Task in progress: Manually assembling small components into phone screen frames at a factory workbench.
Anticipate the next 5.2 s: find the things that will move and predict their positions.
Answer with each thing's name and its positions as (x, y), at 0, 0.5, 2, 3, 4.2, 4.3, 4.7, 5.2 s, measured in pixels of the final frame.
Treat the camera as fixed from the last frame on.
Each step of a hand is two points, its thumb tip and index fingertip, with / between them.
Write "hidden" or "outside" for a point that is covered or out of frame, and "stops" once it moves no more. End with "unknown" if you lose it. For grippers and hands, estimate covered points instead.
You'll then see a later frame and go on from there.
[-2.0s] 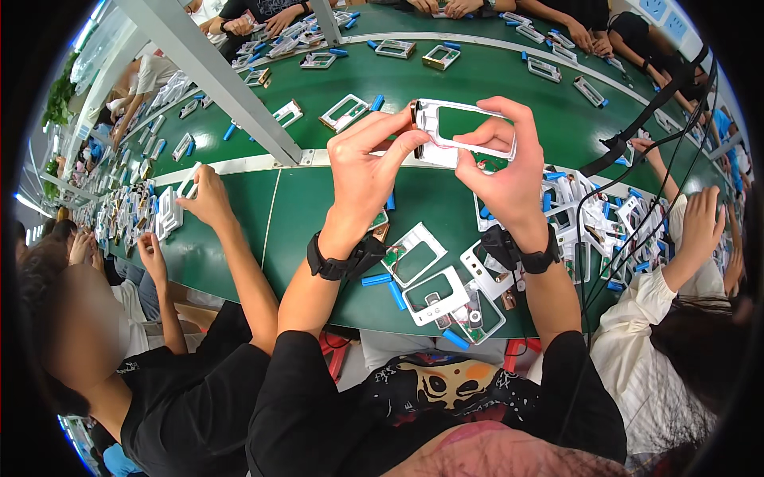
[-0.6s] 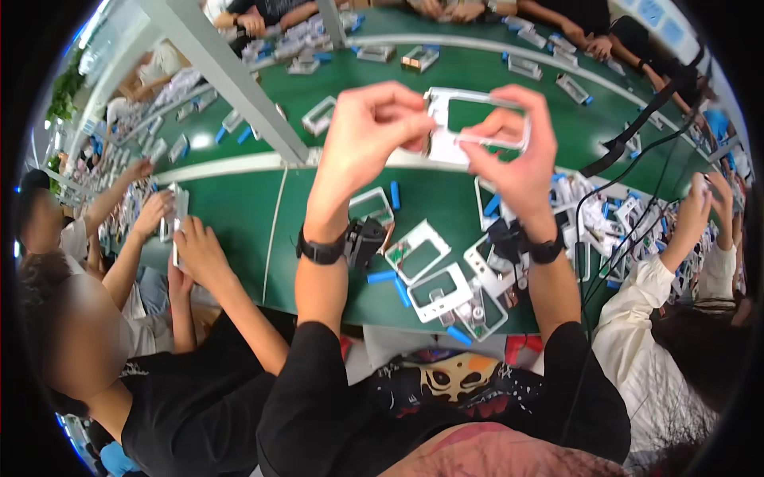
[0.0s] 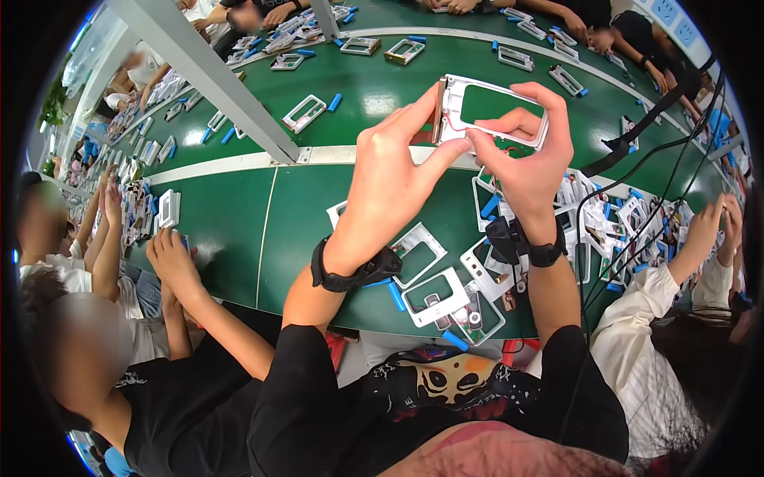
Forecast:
white plastic frame with wired components: (493, 114) (488, 114) (430, 114) (443, 128) (450, 121) (445, 123) (447, 125) (451, 126)
left hand: (453, 128)/(442, 90) (446, 122)/(434, 87) (411, 104)/(405, 102) (419, 113)/(403, 92) (422, 115)/(409, 86) (420, 114)/(409, 86) (414, 120)/(412, 88) (411, 124)/(412, 91)
right hand: (472, 131)/(509, 84) (465, 133)/(506, 87) (487, 116)/(491, 92) (446, 136)/(472, 89) (447, 135)/(481, 93) stops

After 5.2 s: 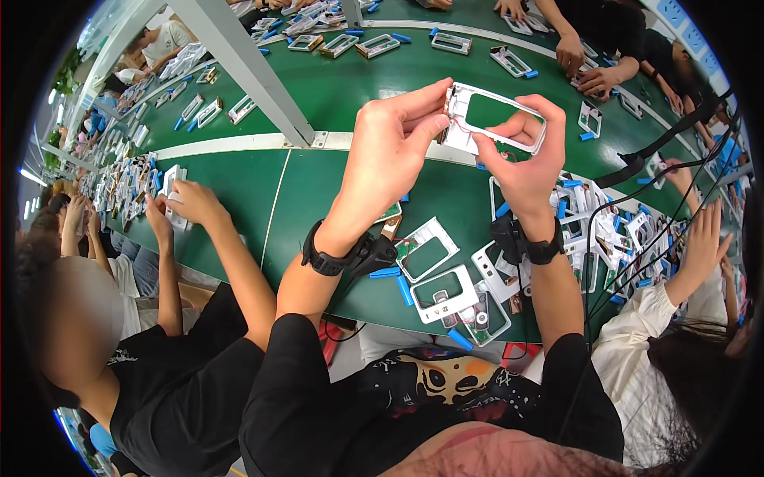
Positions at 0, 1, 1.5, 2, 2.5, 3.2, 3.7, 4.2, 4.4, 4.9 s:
white plastic frame with wired components: (494, 122) (514, 121) (505, 121) (488, 120) (433, 97) (414, 104) stops
white plastic frame with wired components: (389, 212) (389, 212) (389, 212) (389, 212) (389, 212) (389, 212) (416, 180) (512, 116) (514, 113) (515, 124)
left hand: (442, 117)/(445, 83) (470, 128)/(457, 85) (454, 109)/(454, 90) (444, 110)/(449, 96) (401, 92)/(403, 89) (378, 182)/(389, 153) (414, 165)/(419, 155) (478, 132)/(472, 100) (475, 135)/(463, 105) (469, 132)/(473, 127)
right hand: (479, 135)/(516, 97) (485, 133)/(520, 95) (484, 136)/(511, 94) (479, 128)/(505, 91) (561, 106)/(578, 85) (525, 119)/(527, 101) (496, 132)/(499, 113) (501, 120)/(522, 128) (503, 117)/(526, 124) (500, 131)/(528, 88)

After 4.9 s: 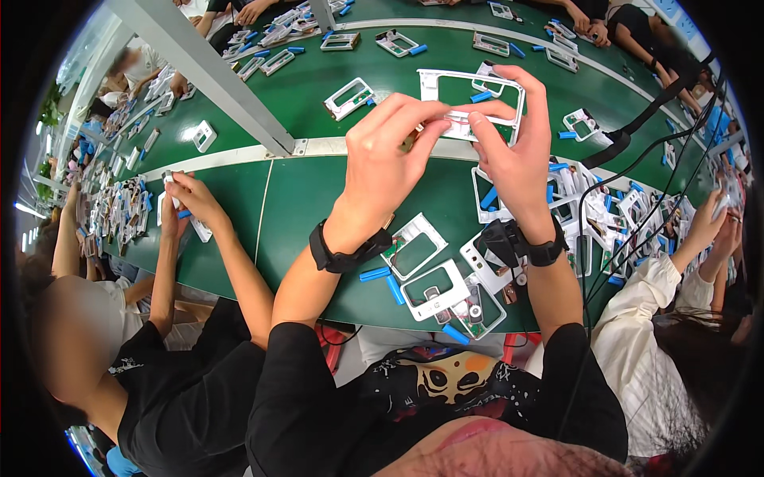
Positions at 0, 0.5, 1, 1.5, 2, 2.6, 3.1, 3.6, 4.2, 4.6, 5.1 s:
white plastic frame with wired components: (470, 105) (486, 114) (483, 115) (495, 109) (510, 112) (498, 110) (483, 106) (477, 104) (458, 104) (453, 120) (402, 112)
left hand: (439, 123)/(442, 117) (442, 126)/(441, 118) (436, 126)/(418, 91) (424, 116)/(417, 86) (419, 111)/(410, 98) (422, 115)/(414, 94) (418, 113)/(422, 89) (414, 102)/(418, 81) (411, 103)/(410, 90) (415, 108)/(413, 99) (384, 114)/(385, 115)
right hand: (472, 118)/(496, 71) (474, 126)/(512, 71) (470, 134)/(502, 77) (471, 134)/(508, 77) (472, 139)/(509, 80) (474, 133)/(507, 77) (466, 133)/(496, 80) (461, 134)/(496, 85) (457, 135)/(486, 82) (458, 135)/(478, 85) (522, 97)/(534, 71)

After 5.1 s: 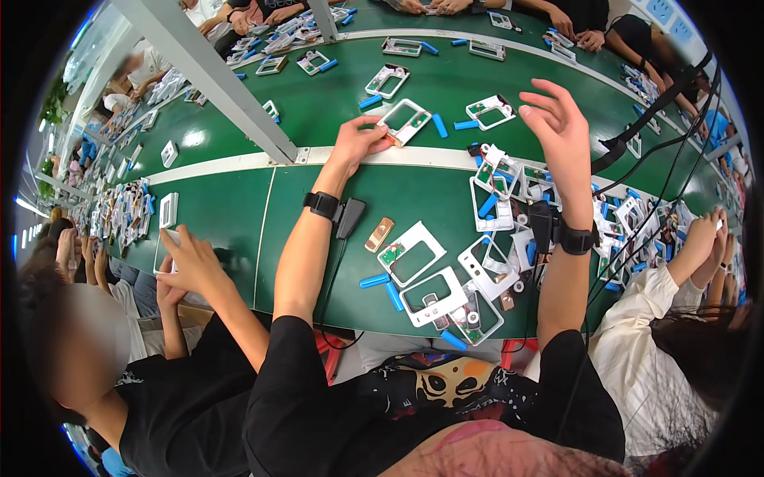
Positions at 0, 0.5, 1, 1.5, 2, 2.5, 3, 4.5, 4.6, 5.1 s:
white plastic frame with wired components: (412, 254) (412, 254) (412, 254) (415, 225) (422, 103) (459, 116) (464, 108) (475, 138) (476, 138) (494, 129)
left hand: (386, 121)/(387, 122) (382, 109)/(372, 94) (400, 232)/(417, 192) (411, 206)/(416, 188) (406, 131)/(401, 121) (431, 137)/(429, 110) (452, 145)/(442, 124) (435, 154)/(439, 146) (436, 156)/(441, 147) (431, 146)/(445, 134)
right hand: (521, 107)/(534, 81) (537, 105)/(540, 84) (545, 106)/(546, 85) (530, 108)/(532, 89) (471, 120)/(475, 103) (458, 133)/(459, 127) (464, 126)/(475, 118) (460, 150)/(493, 85) (462, 149)/(495, 85) (478, 144)/(510, 86)

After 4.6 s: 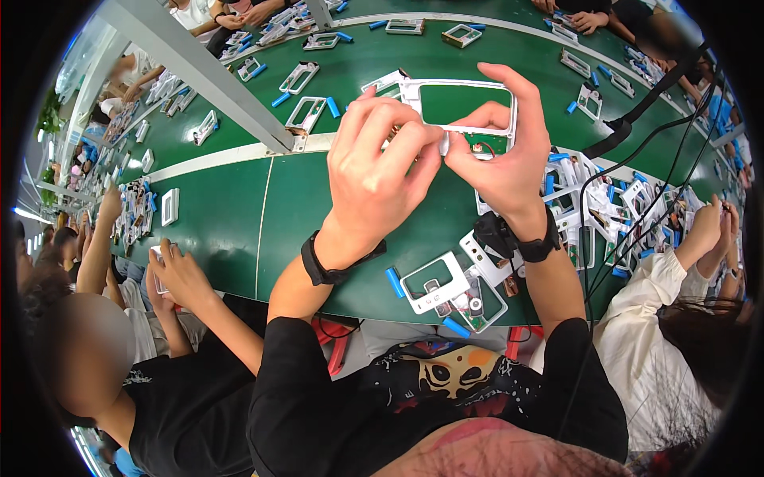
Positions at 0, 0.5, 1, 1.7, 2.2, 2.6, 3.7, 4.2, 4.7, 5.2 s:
white plastic frame with wired components: (460, 117) (479, 107) (468, 113) (460, 124) (472, 116) (482, 106) (455, 121) (451, 119) (446, 122) (440, 120)
left hand: (428, 140)/(432, 130) (422, 131)/(435, 117) (411, 117)/(405, 94) (394, 117)/(372, 118) (407, 116)/(393, 98) (424, 117)/(404, 69) (403, 108)/(401, 91) (404, 106)/(403, 94) (403, 107)/(402, 95) (399, 100)/(405, 87)
right hand: (455, 133)/(486, 64) (472, 126)/(502, 64) (463, 134)/(490, 71) (451, 145)/(481, 83) (464, 134)/(495, 74) (472, 124)/(506, 67) (456, 133)/(483, 85) unknown

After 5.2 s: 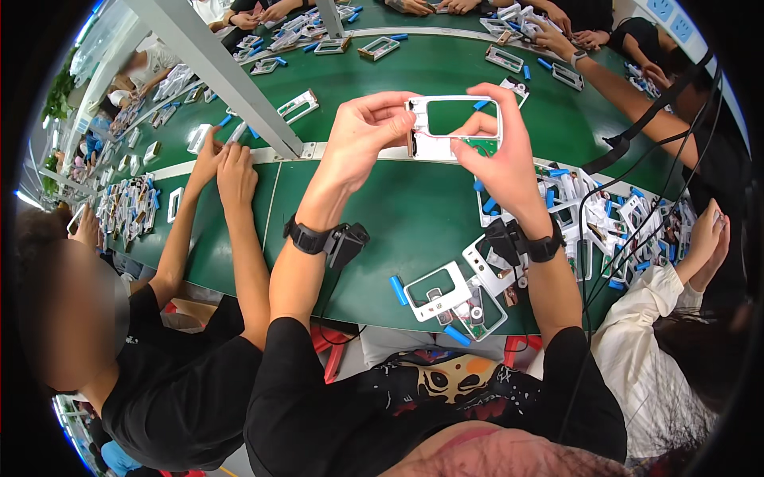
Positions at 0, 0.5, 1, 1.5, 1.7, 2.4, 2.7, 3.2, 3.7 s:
white plastic frame with wired components: (455, 128) (395, 109) (377, 110) stops
white plastic frame with wired components: hidden (507, 167) (498, 168) (487, 157) (476, 147) (476, 97) (476, 108) (466, 122) (479, 124)
left hand: (411, 110)/(417, 99) (376, 111)/(370, 109) (403, 108)/(397, 99) (469, 164)/(466, 126) (476, 162)/(472, 125) (459, 131)/(430, 96) (447, 129)/(451, 122) (449, 135)/(450, 130) (445, 138)/(438, 130)
right hand: (454, 147)/(468, 94) (550, 102)/(563, 74) (505, 171)/(509, 144) (496, 153)/(490, 130) (482, 139)/(475, 101) (475, 118)/(480, 113) (481, 120)/(483, 96) (472, 141)/(478, 86) (478, 138)/(499, 77)

